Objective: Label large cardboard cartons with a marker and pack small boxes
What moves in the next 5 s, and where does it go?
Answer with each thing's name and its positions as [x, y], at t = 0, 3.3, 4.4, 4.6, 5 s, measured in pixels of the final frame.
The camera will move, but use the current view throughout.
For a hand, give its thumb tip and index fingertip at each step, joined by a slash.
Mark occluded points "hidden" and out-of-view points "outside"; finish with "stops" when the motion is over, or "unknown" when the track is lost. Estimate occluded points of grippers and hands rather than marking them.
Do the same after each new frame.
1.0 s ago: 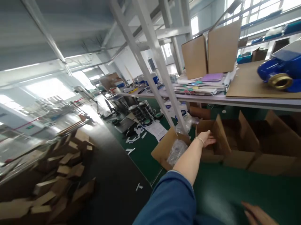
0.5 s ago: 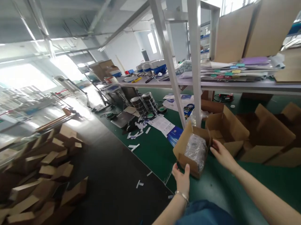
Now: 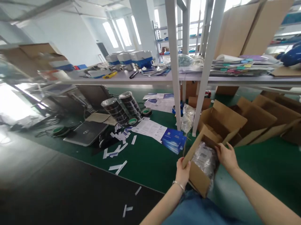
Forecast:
small cardboard box with bubble-wrapped item: [203, 161] [223, 180] [234, 184] [234, 185] [231, 185]
left hand: [189, 162]/[183, 159] [213, 191]/[221, 179] [222, 207]/[229, 174] [223, 208]/[229, 175] [223, 209]/[217, 174]
right hand: [217, 149]/[217, 149] [233, 194]/[218, 180] [234, 204]/[228, 184] [233, 205]/[228, 185] [264, 203]/[269, 188]

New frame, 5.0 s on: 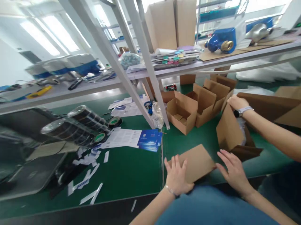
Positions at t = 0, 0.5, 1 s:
small cardboard box with bubble-wrapped item: [194, 165] [166, 167] [153, 168]
small cardboard box with bubble-wrapped item: [235, 136] [242, 130] [216, 154]
left hand: [196, 188]/[187, 159] [167, 176]/[155, 163] [158, 174]/[152, 162]
right hand: [222, 166]/[222, 154] [241, 145]/[244, 148] [196, 160]/[193, 161]

